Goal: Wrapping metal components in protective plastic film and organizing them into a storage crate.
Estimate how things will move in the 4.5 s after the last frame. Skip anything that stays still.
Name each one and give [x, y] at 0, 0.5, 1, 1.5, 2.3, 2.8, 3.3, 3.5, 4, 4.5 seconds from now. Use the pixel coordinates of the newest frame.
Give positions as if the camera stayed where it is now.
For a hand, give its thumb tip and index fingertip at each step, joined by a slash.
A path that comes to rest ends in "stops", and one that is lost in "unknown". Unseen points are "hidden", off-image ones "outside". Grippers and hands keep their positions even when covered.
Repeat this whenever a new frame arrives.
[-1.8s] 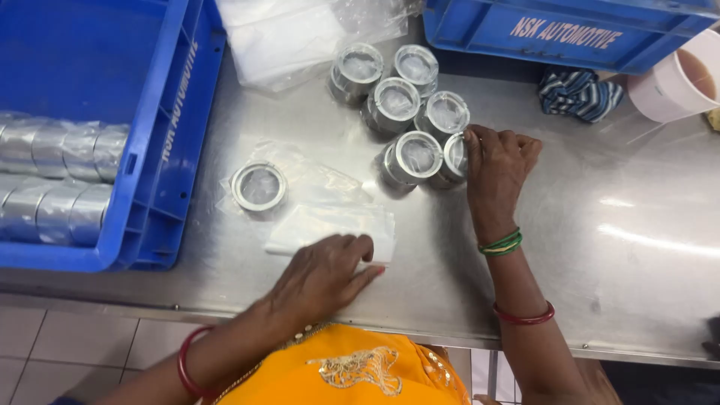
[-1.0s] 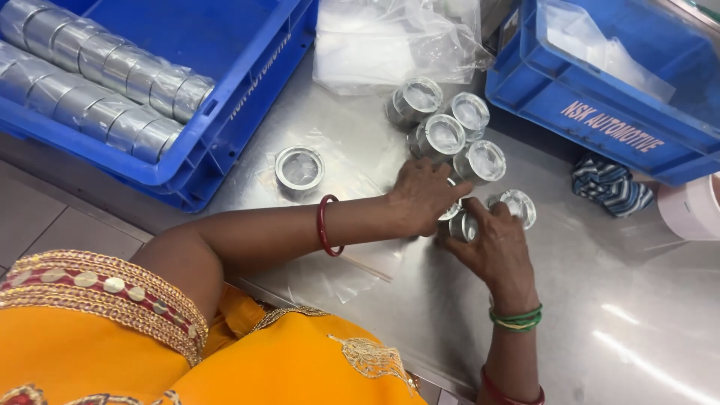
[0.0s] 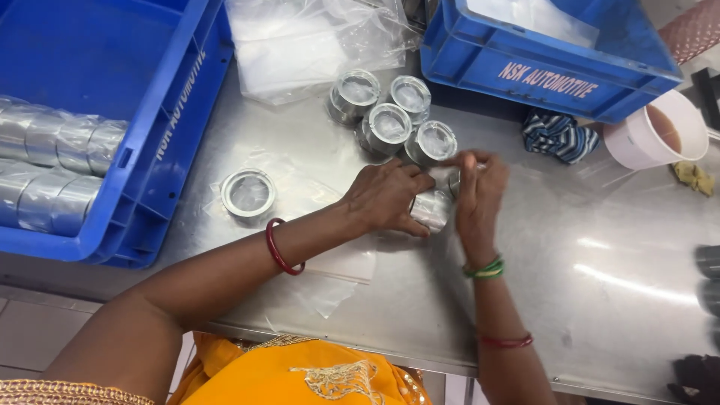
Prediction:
stack of wrapped metal rings: [421, 207] [417, 197] [397, 204] [137, 69] [82, 111] [64, 83] stops
wrapped metal ring: [439, 213] [436, 202] [412, 209] [157, 66] [132, 121] [110, 92] stops
wrapped metal ring: [466, 180] [448, 205] [415, 217] [140, 71] [150, 125] [139, 97] stops
stack of wrapped metal rings: [432, 144] [432, 144] [432, 144] [432, 144] [432, 144] [432, 144] [441, 163] [457, 193] [479, 198] [493, 233]
stack of wrapped metal rings: [408, 98] [408, 98] [408, 98] [408, 98] [408, 98] [408, 98] [432, 95] [433, 92] [456, 159] [459, 208]
left hand: [423, 238]/[427, 188] [421, 231]/[421, 179] [403, 231]/[413, 186] [175, 102]/outside [126, 129]/[171, 86] [152, 53]/outside [426, 130]/[443, 80] [440, 113]/[447, 61] [447, 176]/[463, 149] [451, 235]/[484, 177]
right hand: [461, 161]/[446, 161] [458, 178]/[452, 173] [404, 233]/[414, 181] [204, 111]/[173, 10] [151, 114]/[112, 78] [404, 76]/[420, 23] [423, 178]/[449, 129] [443, 209]/[456, 181] [466, 207]/[471, 185] [463, 251]/[481, 199]

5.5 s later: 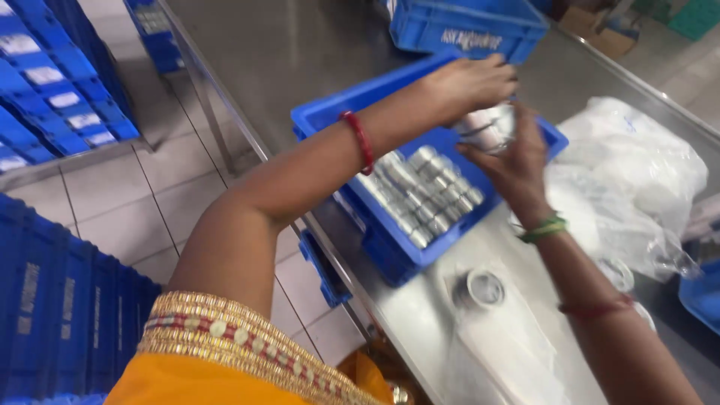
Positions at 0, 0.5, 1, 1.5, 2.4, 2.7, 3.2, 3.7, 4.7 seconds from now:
stack of wrapped metal rings: [493, 133] [389, 115] [402, 131] stops
stack of wrapped metal rings: [481, 117] [379, 107] [374, 123] [377, 107] stops
stack of wrapped metal rings: [607, 310] [607, 310] [607, 310] [577, 302] outside [583, 387] [555, 189] [454, 165] [452, 158]
wrapped metal ring: [614, 273] [614, 273] [614, 273] [571, 271] [587, 373] [576, 366] [546, 173] [438, 151] [437, 143]
left hand: [458, 110]/[499, 92] [372, 115]/[389, 107] [380, 105]/[377, 110] [583, 262]/[596, 267] [562, 388]/[611, 360] [541, 373]/[588, 354] [513, 178]/[566, 154] [436, 161]/[446, 146] outside/[547, 404]
right hand: [458, 149]/[507, 101] [373, 131]/[396, 94] [488, 155]/[497, 137] [558, 315]/[593, 299] outside/[632, 375] [554, 399]/[608, 369] [526, 210]/[578, 166] [448, 147]/[463, 140] outside

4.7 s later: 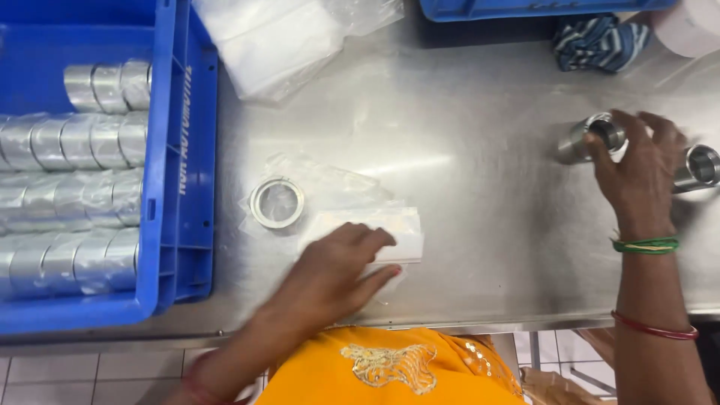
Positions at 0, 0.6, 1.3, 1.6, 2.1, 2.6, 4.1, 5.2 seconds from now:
bundle of clear plastic sheets: [371, 234] [371, 234] [364, 244] [375, 248] [400, 216] [397, 219] [399, 211] [376, 203]
machined steel ring: [600, 135] [516, 158] stops
left hand: [393, 276]/[387, 246] [352, 270]/[349, 193] [344, 279]/[342, 216] [324, 268]/[322, 238] [357, 258]/[332, 224] [355, 237]/[342, 222] [337, 224]/[324, 181] [357, 204]/[345, 181]
right hand: [582, 144]/[613, 121] [512, 158]/[540, 132] [383, 247]/[374, 219] [402, 239]/[401, 228] [443, 187]/[442, 181] [428, 191]/[427, 185] [441, 190]/[443, 181] [413, 235]/[394, 196]

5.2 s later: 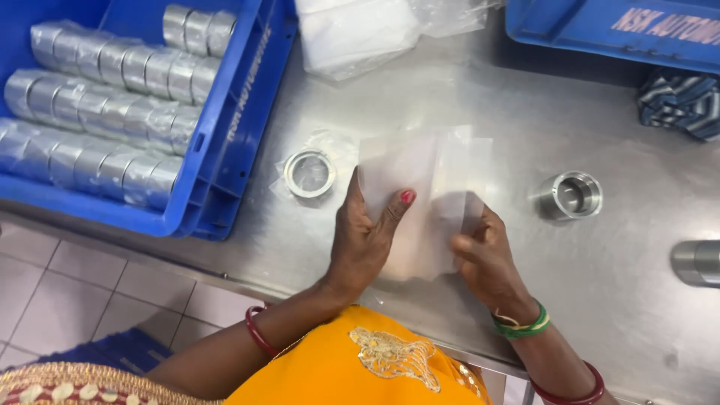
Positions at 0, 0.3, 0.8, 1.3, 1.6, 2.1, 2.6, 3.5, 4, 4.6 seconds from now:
shiny metal ring: [309, 173] [309, 173] [309, 173] [309, 173] [309, 173] [309, 173] [297, 178] [369, 198] stops
bundle of clear plastic sheets: [425, 202] [413, 218] [398, 212] [449, 281] [464, 223] [391, 231] [374, 215] stops
machined steel ring: [573, 196] [573, 196] [573, 196] [573, 196] [573, 196] [573, 196] [573, 196] [571, 199] [519, 269] [471, 260]
left hand: [412, 196]/[405, 171] [390, 211]/[374, 182] [391, 228]/[370, 180] [423, 257]/[433, 240] [425, 209]/[430, 192] [362, 202]/[339, 175] [309, 206]/[296, 146] [420, 299]/[429, 264] [442, 260]/[434, 256] [453, 245]/[440, 241]
right hand: [455, 242]/[444, 201] [414, 226]/[418, 206] [400, 228]/[421, 207] [545, 232]/[453, 196] [493, 242]/[458, 209] [409, 232]/[419, 195] [400, 230]/[416, 159] [526, 220]/[563, 170] [481, 283]/[519, 234] [481, 250]/[494, 243]

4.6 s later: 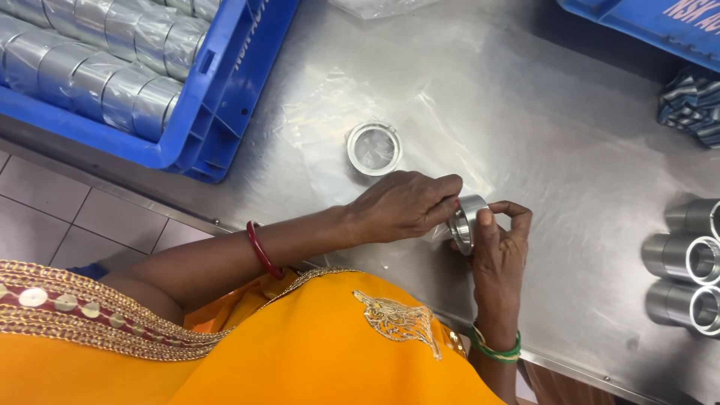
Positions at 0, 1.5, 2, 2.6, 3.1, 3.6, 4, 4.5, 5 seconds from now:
machined steel ring: [468, 223] [510, 251] [490, 241] [541, 204] [559, 143] stops
machined steel ring: [695, 259] [695, 259] [695, 259] [695, 259] [676, 232] [595, 256] [463, 218] [477, 209] [446, 208]
left hand: [455, 205]/[441, 199] [508, 251]/[505, 230] [466, 250]/[474, 222] [443, 242]/[459, 200] [426, 190]/[428, 187] [446, 205]/[436, 202] [444, 198]/[435, 191] [496, 230]/[491, 217] [490, 301]/[488, 293]
right hand: [483, 212]/[493, 208] [481, 252]/[497, 246] [483, 277]/[484, 254] [539, 177]/[552, 173] [652, 172]/[712, 174] [554, 240]/[624, 232] [457, 218]/[486, 197] [486, 236]/[490, 203] [462, 245]/[467, 199]

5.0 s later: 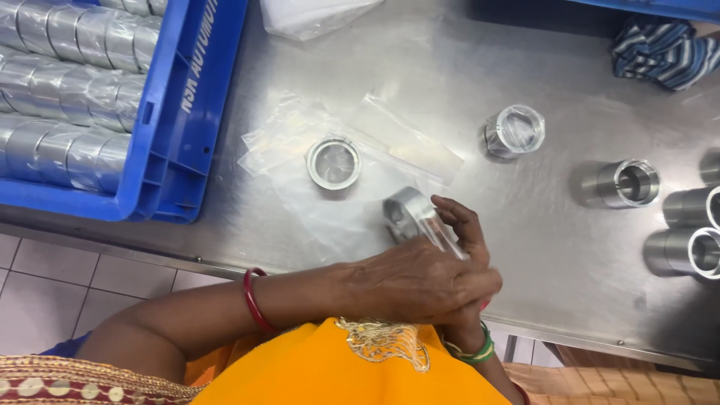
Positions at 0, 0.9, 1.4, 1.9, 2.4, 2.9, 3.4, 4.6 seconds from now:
machined steel ring: [412, 216] [472, 237] [517, 228] [589, 132] stops
machined steel ring: [631, 183] [631, 183] [631, 183] [623, 177] [521, 235] [467, 215] [499, 236] [475, 220]
left hand: [478, 297]/[474, 290] [455, 252]/[454, 222] [450, 241]/[455, 195] [428, 186]/[423, 182] [458, 219]/[444, 218] [455, 204]/[442, 195] [490, 223]/[473, 216] [501, 279]/[493, 268]
right hand: [438, 248]/[439, 200] [458, 266]/[457, 255] [522, 213]/[528, 207] [614, 136]/[632, 125] [487, 243]/[523, 198] [495, 190]/[494, 194] [537, 232]/[476, 217] [498, 266]/[478, 255]

